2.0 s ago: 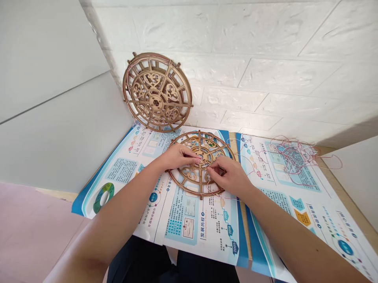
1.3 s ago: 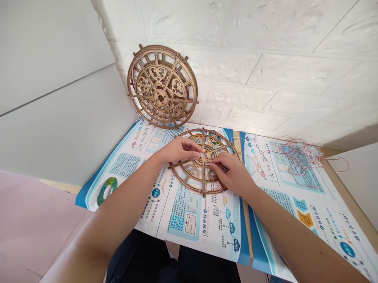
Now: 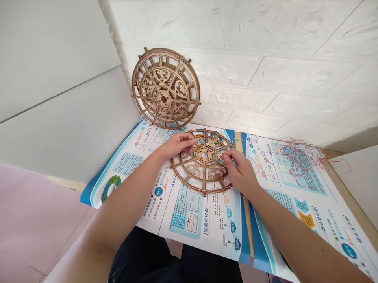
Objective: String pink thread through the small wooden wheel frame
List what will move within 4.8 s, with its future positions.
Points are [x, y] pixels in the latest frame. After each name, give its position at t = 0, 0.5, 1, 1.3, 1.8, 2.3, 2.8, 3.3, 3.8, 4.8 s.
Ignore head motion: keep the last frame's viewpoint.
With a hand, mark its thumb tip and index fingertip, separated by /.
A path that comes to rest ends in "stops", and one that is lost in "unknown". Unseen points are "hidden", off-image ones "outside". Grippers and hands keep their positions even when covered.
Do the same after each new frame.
pink thread: [219, 154] [217, 157] [218, 156] [219, 156] [220, 156] [218, 158] [221, 155] [225, 152] [238, 143] [239, 165]
left hand: [199, 142]/[192, 145] [197, 138]/[188, 144] [195, 134]/[188, 145] [195, 134]/[187, 145] [195, 134]/[183, 145] [196, 136]/[182, 148] [196, 139]/[190, 143] [189, 141]/[191, 138] [183, 142]/[183, 134] [183, 142]/[182, 140]
right hand: [225, 156]/[223, 161] [222, 158]/[220, 160] [223, 158]/[222, 161] [224, 158]/[223, 161] [224, 157]/[223, 160] [223, 159]/[223, 161] [224, 159]/[224, 161] [228, 155]/[226, 156] [252, 142]/[246, 142] [290, 211]/[300, 197]

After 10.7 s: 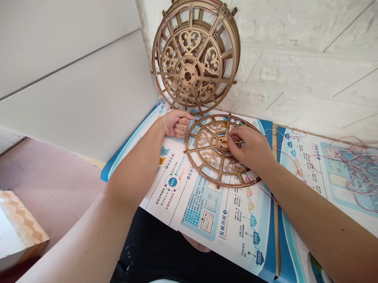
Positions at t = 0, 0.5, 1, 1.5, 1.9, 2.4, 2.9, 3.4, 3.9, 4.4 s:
right hand: [230, 138]/[229, 138] [230, 136]/[228, 136] [240, 126]/[239, 128] [245, 124]/[238, 130] [239, 129]/[233, 132] [233, 133]/[228, 133] [233, 134]/[228, 135] [233, 134]/[228, 135] [232, 133]/[232, 130] [232, 134]/[231, 134]

